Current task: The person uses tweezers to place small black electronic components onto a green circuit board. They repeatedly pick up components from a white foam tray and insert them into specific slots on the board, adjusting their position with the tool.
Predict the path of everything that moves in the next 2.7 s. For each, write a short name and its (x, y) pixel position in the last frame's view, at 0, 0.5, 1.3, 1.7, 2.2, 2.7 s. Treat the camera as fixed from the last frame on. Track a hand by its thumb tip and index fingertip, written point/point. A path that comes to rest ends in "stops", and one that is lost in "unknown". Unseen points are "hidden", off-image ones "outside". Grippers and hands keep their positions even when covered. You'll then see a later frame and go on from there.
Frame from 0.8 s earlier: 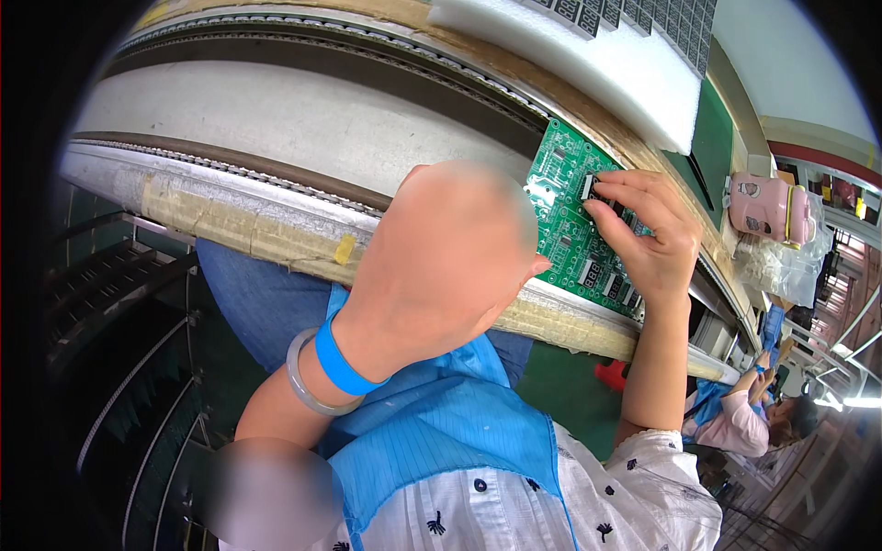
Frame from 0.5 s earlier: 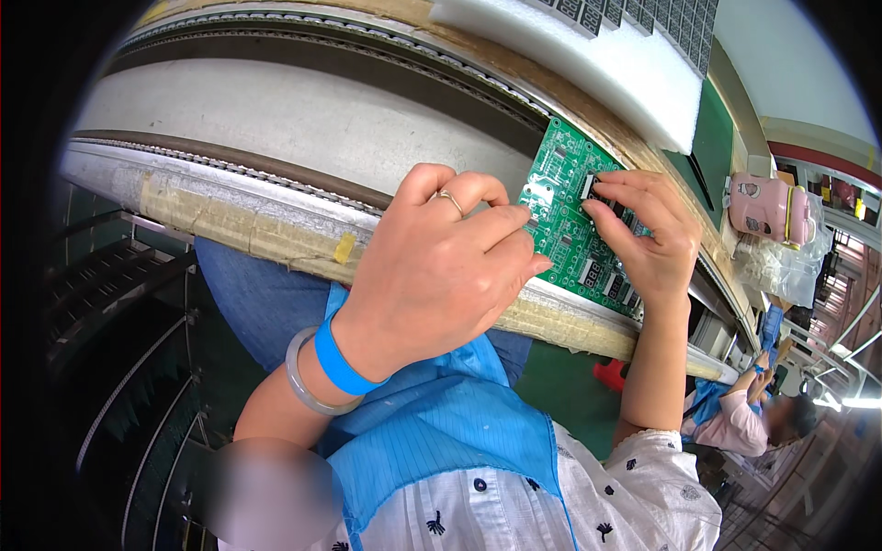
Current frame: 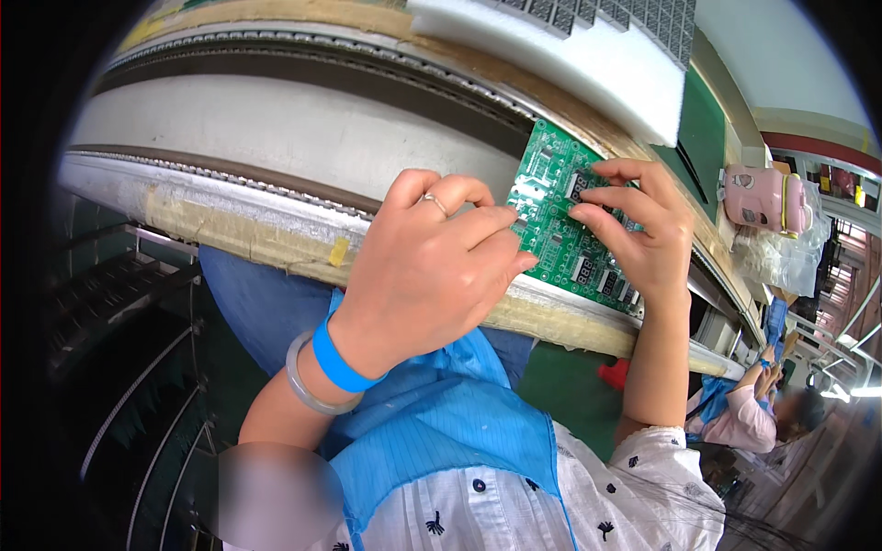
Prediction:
black and white seven-segment display module: hidden hidden (644, 189) (626, 258) (560, 256) (557, 253)
right hand: (583, 202)/(594, 186) (621, 34)/(628, 8) (656, 194)/(643, 175) (636, 264)/(634, 252) (558, 276)/(567, 257) (558, 273)/(567, 258)

